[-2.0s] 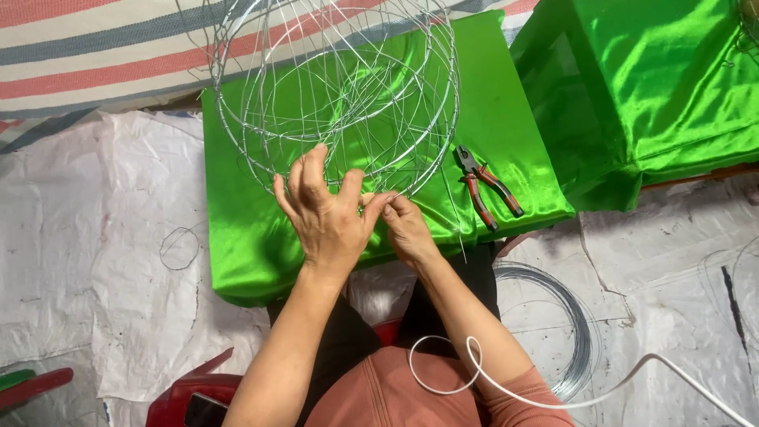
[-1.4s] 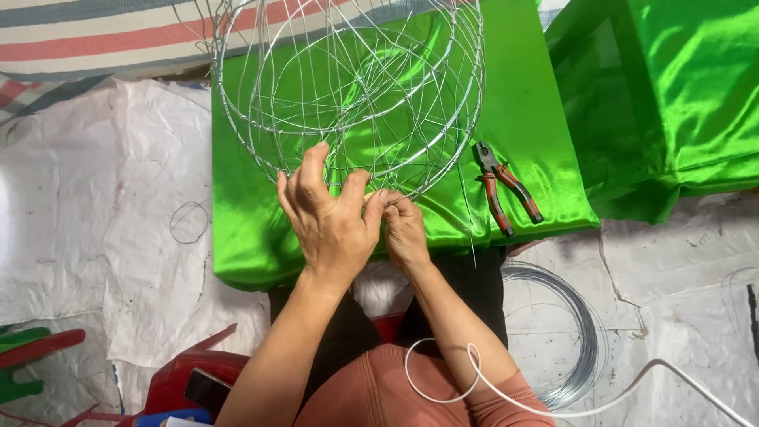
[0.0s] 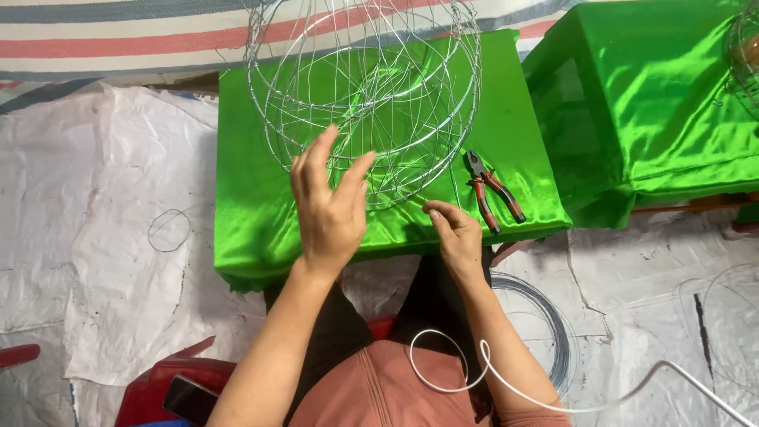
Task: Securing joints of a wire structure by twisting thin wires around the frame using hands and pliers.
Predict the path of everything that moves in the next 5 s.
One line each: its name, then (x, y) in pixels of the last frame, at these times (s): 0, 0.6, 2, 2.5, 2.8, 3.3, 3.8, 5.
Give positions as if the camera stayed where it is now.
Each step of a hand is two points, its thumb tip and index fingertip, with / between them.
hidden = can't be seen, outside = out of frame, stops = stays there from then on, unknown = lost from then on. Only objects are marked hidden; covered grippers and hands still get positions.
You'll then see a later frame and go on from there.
round silver wire cage frame: (364, 89) (360, 84) (367, 79) (365, 74) (369, 69) (361, 55) stops
left hand: (359, 175)/(370, 157) (408, 228)/(390, 190) (382, 155)/(385, 166) (375, 196)/(371, 172) (393, 203)/(376, 167) (390, 198)/(365, 162) (422, 211)/(366, 153) (370, 236)/(368, 215)
right hand: (432, 211)/(428, 201) (416, 176)/(419, 162) (398, 161)/(404, 152) (402, 160)/(407, 148) (397, 160)/(410, 161) (391, 157)/(407, 133) (391, 157)/(399, 159) (379, 145)/(399, 159)

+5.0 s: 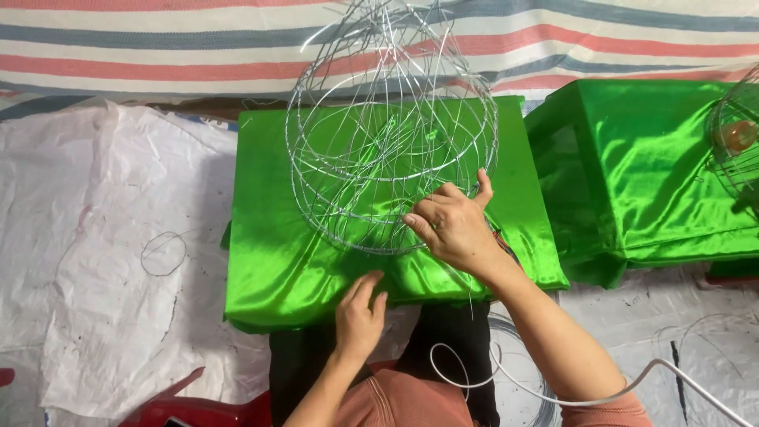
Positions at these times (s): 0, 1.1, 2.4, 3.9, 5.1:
left hand: (382, 292)/(382, 273) (389, 170)/(372, 137) (383, 170)/(374, 175) (398, 168)/(378, 161) (394, 192)/(399, 187)
right hand: (404, 220)/(419, 230) (428, 160)/(427, 139) (407, 170)/(396, 131) (427, 165)/(417, 160) (401, 139)/(398, 124)

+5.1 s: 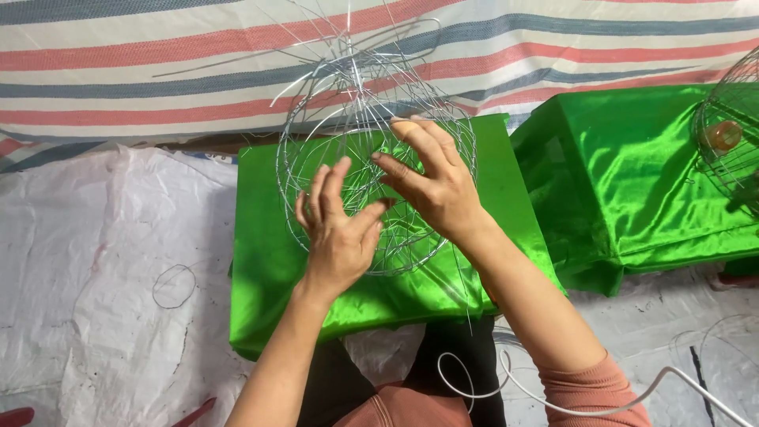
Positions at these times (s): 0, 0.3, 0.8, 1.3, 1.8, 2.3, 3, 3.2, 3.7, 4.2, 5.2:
left hand: (379, 218)/(384, 213) (396, 225)/(383, 215) (388, 218)/(386, 217) (378, 222)/(386, 220) (373, 221)/(379, 219) (384, 233)/(380, 221) (380, 222)/(371, 218) (376, 219)/(368, 214) (367, 219)/(365, 201) (389, 236)/(386, 235) (372, 225)/(380, 194)
right hand: (379, 170)/(374, 157) (389, 210)/(397, 212) (381, 227)/(384, 208) (379, 204)/(385, 180) (374, 182)/(379, 168) (377, 180)/(375, 169) (395, 213)/(386, 203) (390, 205)/(380, 193) (391, 198)/(376, 182) (371, 181)/(380, 171) (368, 283)/(378, 209)

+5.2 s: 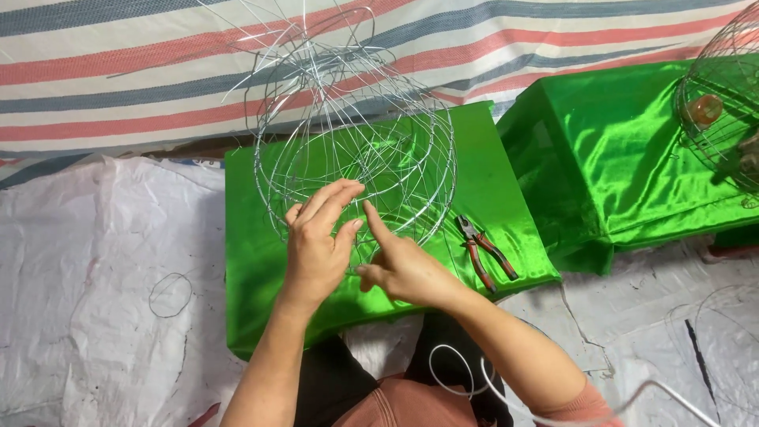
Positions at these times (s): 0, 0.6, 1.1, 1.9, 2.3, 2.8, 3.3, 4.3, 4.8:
round silver wire cage frame: (355, 157) (351, 162) (350, 161) (348, 164) (343, 167) (348, 160) stops
left hand: (358, 220)/(363, 188) (358, 228)/(358, 199) (352, 220)/(358, 191) (349, 222)/(353, 203) (338, 218)/(357, 202) (361, 196)/(352, 199) (352, 185)/(364, 175) (386, 230)/(386, 188) (364, 218)/(367, 187)
right hand: (358, 278)/(364, 204) (365, 254)/(353, 205) (366, 240)/(350, 218) (367, 245)/(348, 223) (359, 259)/(340, 225) (363, 265)/(350, 218) (365, 258)/(358, 225) (408, 235)/(419, 245) (411, 245)/(423, 258)

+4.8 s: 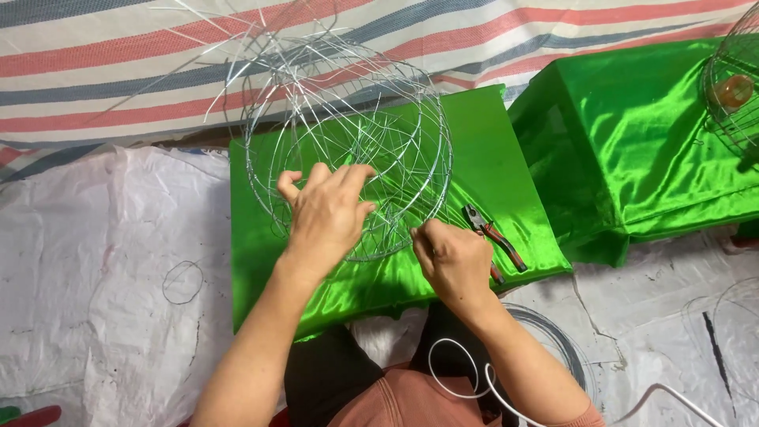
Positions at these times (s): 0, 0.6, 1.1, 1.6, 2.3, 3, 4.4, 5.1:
left hand: (368, 207)/(371, 175) (362, 204)/(365, 176) (360, 207)/(371, 182) (348, 205)/(360, 164) (361, 209)/(364, 136) (371, 208)/(377, 170) (380, 214)/(381, 190) (349, 210)/(362, 200)
right hand: (416, 234)/(428, 248) (381, 213)/(389, 229) (382, 226)/(395, 234) (374, 201)/(362, 196) (375, 201)/(376, 204) (391, 236)/(380, 244) (399, 211)/(410, 215) (379, 201)/(379, 185)

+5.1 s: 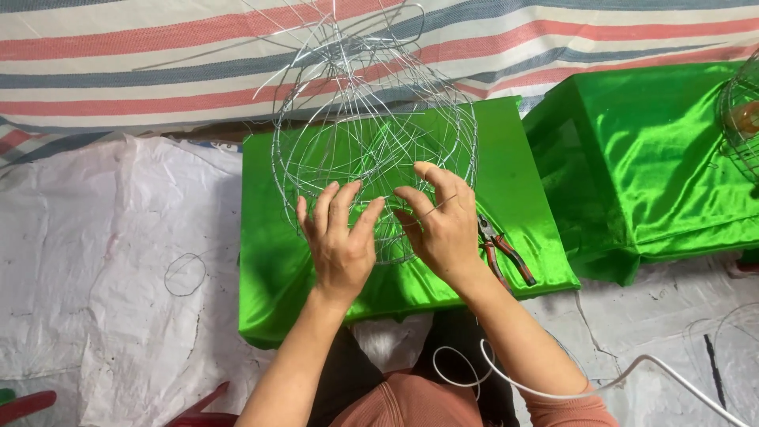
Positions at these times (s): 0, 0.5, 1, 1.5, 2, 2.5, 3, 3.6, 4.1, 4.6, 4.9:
left hand: (367, 213)/(381, 204) (369, 214)/(386, 211) (375, 218)/(391, 215) (388, 206)/(386, 180) (393, 219)/(381, 199) (407, 206)/(382, 186) (405, 209)/(373, 179) (397, 197)/(387, 190) (392, 186)/(384, 189) (379, 178)/(380, 177) (376, 182)/(377, 156)
right hand: (397, 206)/(400, 190) (390, 214)/(389, 213) (388, 181)/(399, 187) (425, 226)/(423, 213) (407, 218)/(412, 202) (385, 200)/(387, 194) (384, 181)/(405, 186) (416, 225)/(414, 200) (388, 201)/(379, 193) (380, 204)/(385, 221) (384, 199)/(384, 204)

